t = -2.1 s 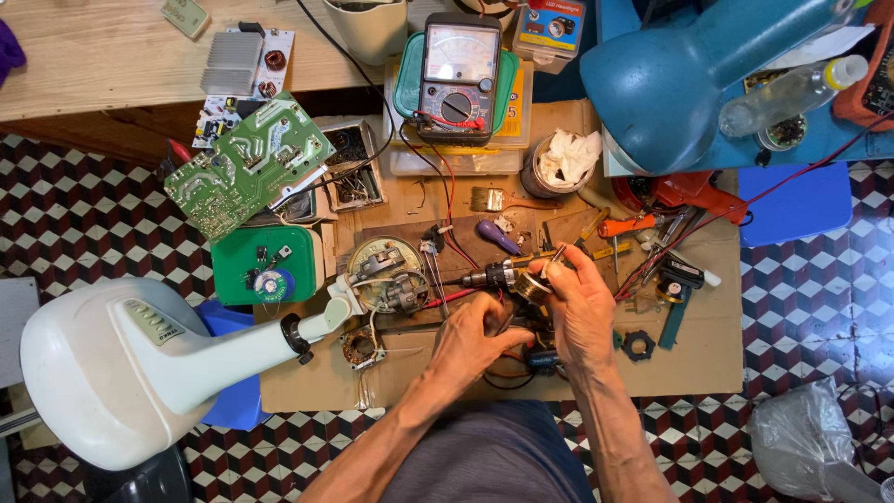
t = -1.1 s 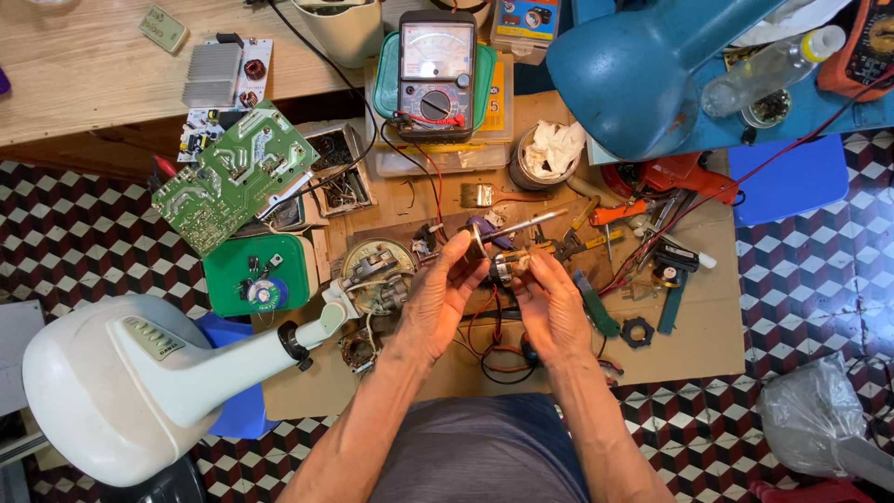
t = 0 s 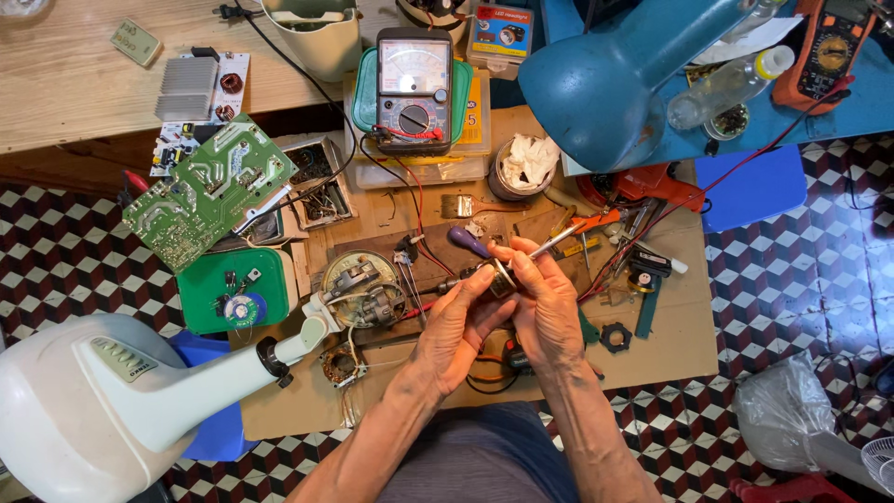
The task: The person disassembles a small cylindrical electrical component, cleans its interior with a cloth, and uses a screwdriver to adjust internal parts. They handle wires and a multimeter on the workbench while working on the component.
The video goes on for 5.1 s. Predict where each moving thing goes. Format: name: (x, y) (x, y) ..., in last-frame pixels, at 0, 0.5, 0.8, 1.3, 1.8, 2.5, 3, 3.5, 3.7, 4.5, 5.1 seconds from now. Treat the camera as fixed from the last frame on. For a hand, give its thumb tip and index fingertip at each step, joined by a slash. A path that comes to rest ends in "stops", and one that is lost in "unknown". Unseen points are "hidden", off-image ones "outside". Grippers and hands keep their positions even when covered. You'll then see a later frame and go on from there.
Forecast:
metal motor rotor with long shaft: (500, 277) (493, 285) (488, 288) (494, 289) (491, 272) (495, 238) (509, 236) (520, 251) (515, 253) (513, 257) (507, 265)
small yellowish cleaning scrap: hidden hidden hidden hidden hidden (521, 211) (527, 210) (536, 225) (534, 228) hidden hidden
left hand: (481, 276)/(494, 270) (457, 270)/(496, 291) (499, 307)/(478, 276) (469, 276)/(505, 295) (506, 290)/(487, 263) (471, 223)/(507, 239) (488, 218)/(523, 236) (512, 249)/(525, 248) (530, 265)/(508, 245) (533, 277)/(503, 255) (526, 274)/(507, 262)
right hand: (523, 257)/(514, 238) (520, 261)/(513, 231) (509, 267)/(508, 236) (519, 267)/(511, 227) (528, 268)/(519, 240) (540, 206)/(513, 197) (542, 213)/(512, 192) (548, 228)/(532, 229) (548, 231)/(528, 230) (548, 234)/(524, 235) (541, 238)/(519, 242)

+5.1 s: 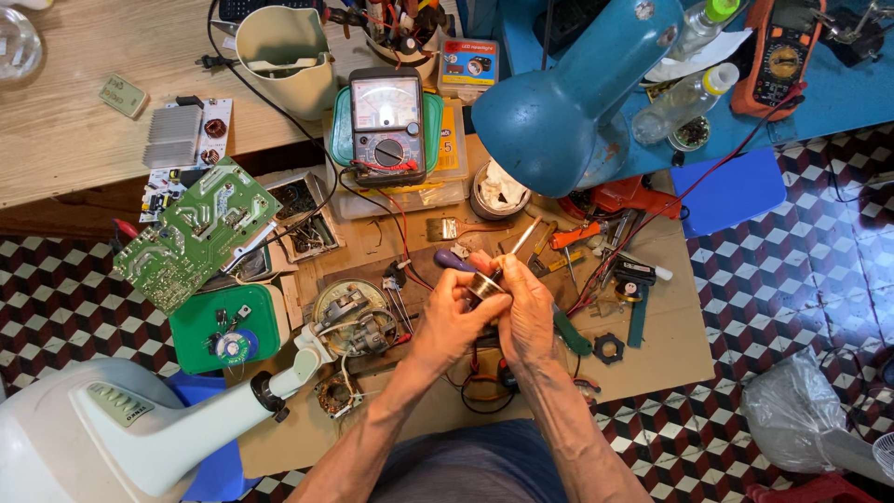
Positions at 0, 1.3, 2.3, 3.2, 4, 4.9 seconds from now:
metal motor rotor with long shaft: (485, 288) (456, 271) (450, 266) (460, 263) (474, 260) (472, 266)
small yellowish cleaning scrap: hidden (501, 256) (480, 262) hidden hidden (476, 268)
left hand: (503, 296)/(486, 284) (460, 279)/(453, 265) (429, 261)/(451, 266) (450, 267)/(451, 258) (474, 275)/(470, 244) (482, 295)/(470, 250)
right hand: (515, 259)/(495, 264) (507, 254)/(499, 242) (493, 260)/(491, 255) (472, 262)/(476, 259) (493, 262)/(470, 248) (485, 267)/(472, 266)

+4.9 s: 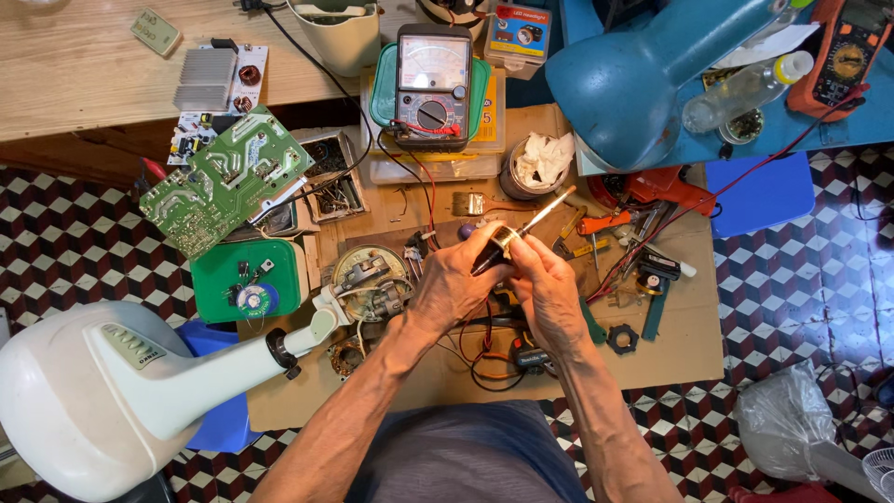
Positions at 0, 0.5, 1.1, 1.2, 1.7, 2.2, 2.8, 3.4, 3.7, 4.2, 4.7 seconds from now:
metal motor rotor with long shaft: (504, 240) (499, 246) (496, 246) (489, 244) (483, 244) (480, 247) (481, 253) (479, 253) (483, 256) (486, 264) (493, 269)
small yellowish cleaning scrap: (508, 243) (507, 256) (497, 248) (495, 246) (487, 242) hidden hidden hidden (528, 247) (514, 239) hidden
left hand: (511, 272)/(504, 224) (502, 272)/(499, 225) (503, 274)/(495, 229) (497, 269)/(487, 227) (474, 229)/(489, 232) (458, 224)/(483, 252) (464, 233)/(477, 245) (460, 230)/(483, 258) (460, 233)/(493, 262) (470, 241)/(500, 261) (475, 242)/(510, 285)
right hand: (519, 243)/(504, 241) (518, 255)/(499, 243) (511, 245)/(493, 247) (511, 249)/(489, 241) (499, 247)/(487, 232) (501, 252)/(491, 237) (494, 258)/(489, 247) (499, 261)/(496, 244) (535, 238)/(535, 233) (529, 237)/(516, 232) (527, 247)/(509, 241)

